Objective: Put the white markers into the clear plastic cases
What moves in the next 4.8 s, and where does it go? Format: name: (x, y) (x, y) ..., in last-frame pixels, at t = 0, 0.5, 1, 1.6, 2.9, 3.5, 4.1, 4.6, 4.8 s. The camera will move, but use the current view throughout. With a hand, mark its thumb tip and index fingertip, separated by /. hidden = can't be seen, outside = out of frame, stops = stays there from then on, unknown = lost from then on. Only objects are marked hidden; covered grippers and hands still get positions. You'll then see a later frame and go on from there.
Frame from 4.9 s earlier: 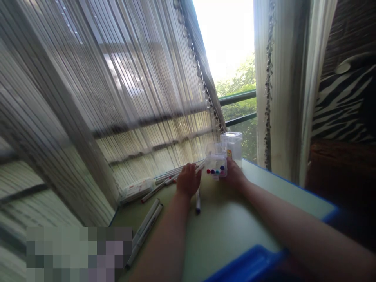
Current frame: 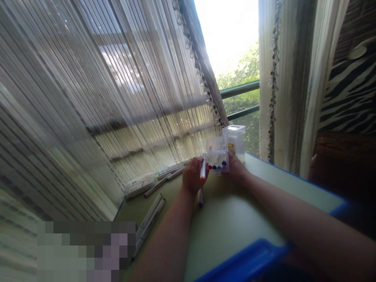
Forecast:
white marker with orange cap: (203, 168) (206, 166) (210, 169) (216, 168) (213, 165) (211, 165) (211, 166) hidden hidden
white marker with dark purple cap: (200, 198) (200, 198) (200, 198) (200, 198) (200, 198) (200, 198) (195, 159) (214, 166) (214, 167)
left hand: (207, 165)/(205, 162) (210, 163)/(207, 157) (215, 163)/(213, 163) (220, 164)/(216, 162) (210, 162)/(204, 160) (203, 171)/(198, 173) (195, 162)/(193, 162) (214, 168)/(212, 169) (215, 169)/(210, 169)

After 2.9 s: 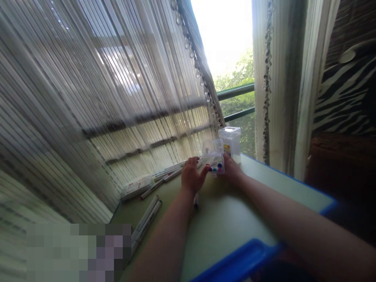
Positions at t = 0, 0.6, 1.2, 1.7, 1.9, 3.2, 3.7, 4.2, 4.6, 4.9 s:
white marker with dark purple cap: (196, 201) (196, 201) (191, 161) (209, 168) (209, 168) (201, 170) (203, 175) stops
left hand: (206, 163)/(200, 161) (200, 172)/(195, 174) (191, 163)/(190, 163) (210, 169)/(208, 170) (211, 170)/(206, 170) (207, 172)/(201, 173) (214, 186)/(206, 174) (196, 169)/(192, 169) (194, 169)/(184, 165) (195, 169)/(184, 162)

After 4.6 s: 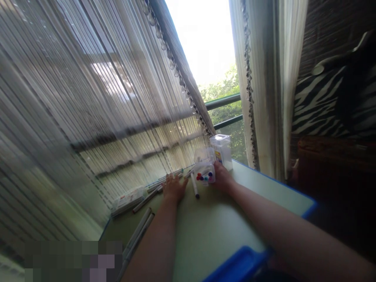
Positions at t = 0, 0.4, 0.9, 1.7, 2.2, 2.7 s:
left hand: (187, 179)/(178, 175) (189, 178)/(177, 172) (187, 177)/(176, 176) (181, 171)/(172, 178) (180, 173)/(172, 174) (177, 175)/(177, 175)

